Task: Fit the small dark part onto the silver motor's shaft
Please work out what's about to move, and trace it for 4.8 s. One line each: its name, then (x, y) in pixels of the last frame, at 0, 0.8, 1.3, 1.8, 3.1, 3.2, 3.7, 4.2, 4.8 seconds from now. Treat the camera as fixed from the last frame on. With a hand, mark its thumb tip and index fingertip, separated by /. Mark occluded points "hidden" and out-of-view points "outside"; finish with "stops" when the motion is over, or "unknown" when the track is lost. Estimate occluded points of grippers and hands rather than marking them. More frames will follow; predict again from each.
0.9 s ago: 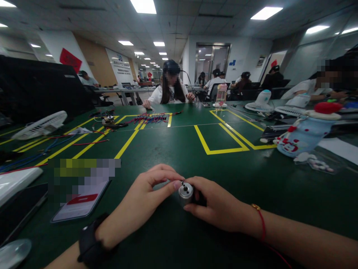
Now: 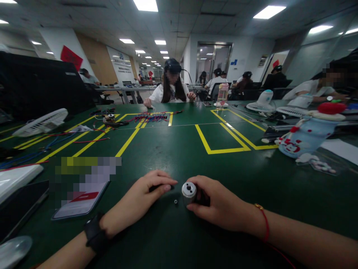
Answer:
small dark metal pinion gear: (176, 202) (176, 202) (179, 181) (187, 184) (188, 188) (188, 188) (188, 188) (187, 184) (179, 199)
left hand: (170, 187)/(179, 184) (171, 201)/(175, 193) (175, 183)/(181, 182) (181, 184)/(190, 185) (164, 172)/(169, 169) (165, 174)/(170, 170) (174, 181)/(183, 176) (185, 183)/(189, 187) (177, 197)/(183, 200)

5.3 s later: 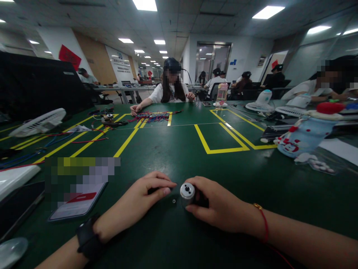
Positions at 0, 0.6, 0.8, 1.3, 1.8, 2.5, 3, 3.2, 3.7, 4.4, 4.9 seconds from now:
small dark metal pinion gear: (174, 201) (174, 201) (174, 201) (175, 198) (186, 185) (186, 187) (186, 187) (186, 187) (186, 187) (187, 185) (174, 189)
left hand: (170, 189)/(179, 187) (158, 182)/(165, 187) (161, 195)/(168, 200) (174, 198)/(176, 199) (181, 186)/(191, 185) (174, 186)/(186, 187) (163, 175)/(167, 173) (163, 176)/(168, 174) (170, 178)/(173, 174) (185, 184)/(190, 188) (172, 188)/(177, 191)

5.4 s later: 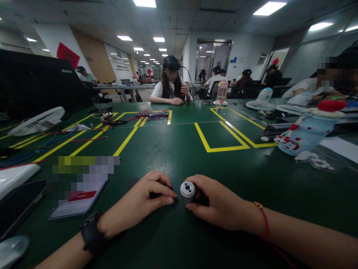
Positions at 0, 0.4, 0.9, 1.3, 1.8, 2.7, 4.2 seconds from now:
small dark metal pinion gear: (175, 199) (173, 201) (173, 201) (173, 201) (177, 183) (187, 185) (187, 186)
left hand: (174, 198)/(179, 197) (159, 169)/(165, 167) (161, 175)/(168, 175) (167, 206)/(175, 194) (175, 185)/(180, 185) (182, 185)/(193, 184) (170, 175)/(170, 177)

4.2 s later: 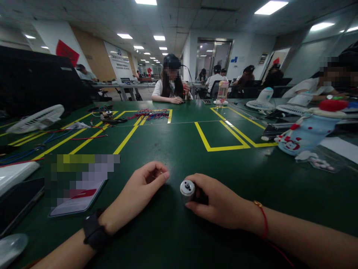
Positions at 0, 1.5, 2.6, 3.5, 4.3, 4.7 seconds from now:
small dark metal pinion gear: (187, 185) (176, 195) (175, 196) (181, 177) (187, 183) (187, 183)
left hand: (170, 173)/(171, 175) (175, 193)/(179, 197) (163, 178)/(171, 177) (177, 179)/(184, 176) (177, 180)/(187, 176) (184, 183)/(190, 184)

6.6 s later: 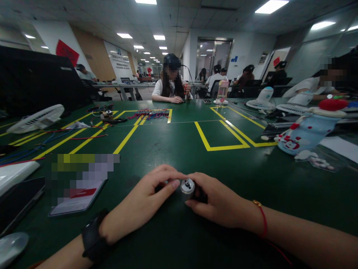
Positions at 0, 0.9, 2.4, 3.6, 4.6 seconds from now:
small dark metal pinion gear: (187, 182) (176, 192) (174, 196) (185, 181) (187, 183)
left hand: (179, 181)/(190, 179) (174, 191)/(178, 193) (153, 179)/(162, 176) (178, 182)/(188, 181) (169, 176)/(176, 176)

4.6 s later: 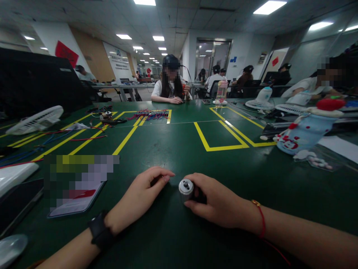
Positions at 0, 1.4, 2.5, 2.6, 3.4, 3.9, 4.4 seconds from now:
small dark metal pinion gear: (186, 183) (174, 184) (174, 197) (174, 197) (175, 196) (185, 182) (185, 183)
left hand: (168, 177)/(175, 177) (172, 183)/(178, 185) (159, 169)/(167, 167) (160, 171)/(168, 169) (174, 198)/(175, 196) (180, 182)/(191, 180) (175, 179)/(187, 177)

